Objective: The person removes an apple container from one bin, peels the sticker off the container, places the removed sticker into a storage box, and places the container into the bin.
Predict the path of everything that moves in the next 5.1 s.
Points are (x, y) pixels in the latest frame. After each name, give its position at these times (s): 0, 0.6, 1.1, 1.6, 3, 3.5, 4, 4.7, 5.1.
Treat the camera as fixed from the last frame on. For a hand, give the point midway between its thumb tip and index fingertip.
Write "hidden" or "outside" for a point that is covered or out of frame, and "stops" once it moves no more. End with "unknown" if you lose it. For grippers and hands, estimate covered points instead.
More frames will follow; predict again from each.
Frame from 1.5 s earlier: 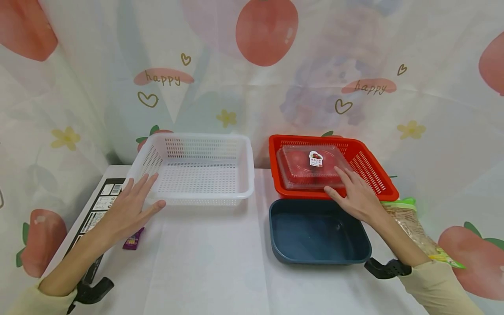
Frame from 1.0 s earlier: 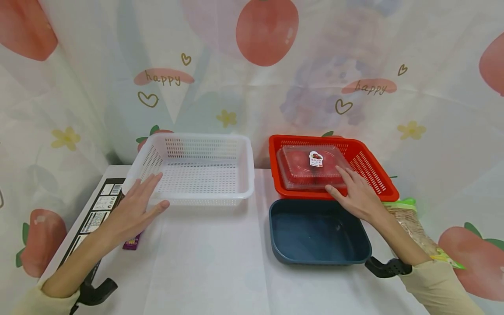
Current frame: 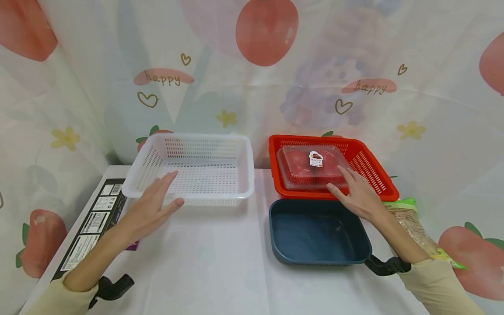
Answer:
left hand: (191, 186) (212, 182) (233, 181) (253, 178) (292, 180) stops

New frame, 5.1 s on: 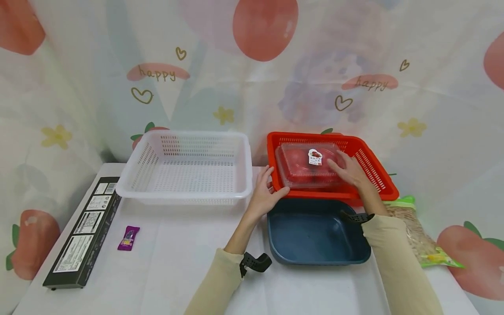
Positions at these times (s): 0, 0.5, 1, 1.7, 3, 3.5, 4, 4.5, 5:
right hand: (340, 156) (342, 158) (342, 157) (345, 155) (342, 157) (346, 152) (354, 152) (355, 157) (359, 160)

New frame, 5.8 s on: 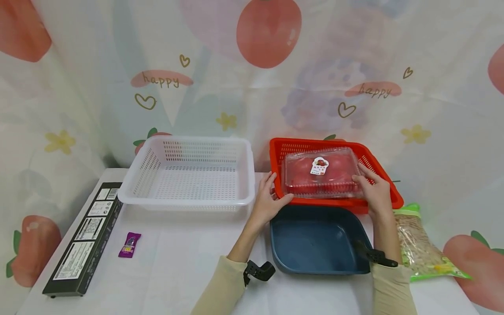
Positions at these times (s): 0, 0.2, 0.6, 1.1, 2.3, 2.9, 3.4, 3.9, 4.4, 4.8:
clear plastic container of apples: (322, 173) (323, 173) (325, 173) (330, 172) (334, 169) (334, 169) (334, 167) (330, 165) (314, 166) (298, 170)
right hand: (365, 167) (366, 167) (369, 166) (376, 165) (382, 165) (384, 165) (384, 163) (382, 161) (366, 160) (350, 162)

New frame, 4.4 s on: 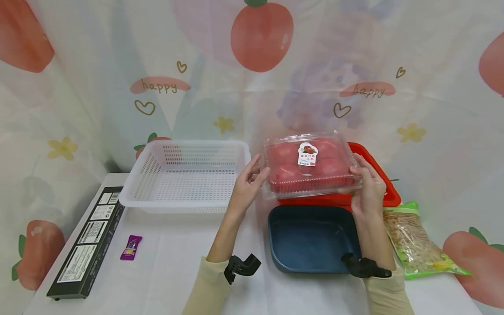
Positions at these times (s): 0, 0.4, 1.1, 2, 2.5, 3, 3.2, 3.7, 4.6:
clear plastic container of apples: (310, 165) (294, 169) (280, 173) (277, 179) (272, 182) (261, 193) (254, 198) (240, 207) (211, 243)
left hand: (273, 162) (267, 160) (254, 160) (243, 162) (235, 161) (223, 172) (215, 179) (203, 184) (178, 210)
right hand: (362, 158) (345, 161) (332, 168) (331, 171) (328, 171) (319, 176) (310, 180) (296, 187) (266, 219)

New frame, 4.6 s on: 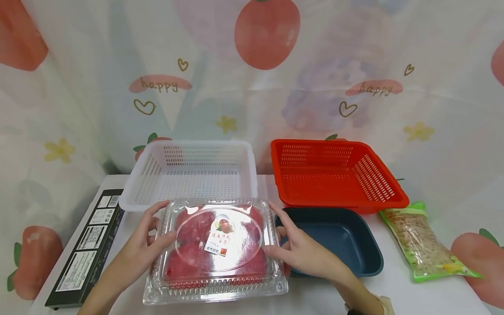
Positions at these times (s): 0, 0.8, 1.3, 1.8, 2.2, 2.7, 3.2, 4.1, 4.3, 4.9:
clear plastic container of apples: (217, 249) (216, 261) (209, 261) (206, 261) (201, 259) stops
left hand: (182, 215) (191, 233) (188, 232) (185, 232) (181, 232) (180, 232) (185, 225) (190, 226) stops
right hand: (274, 223) (264, 231) (257, 233) (254, 236) (251, 239) (250, 238) (250, 238) (252, 240) (251, 239) (212, 231)

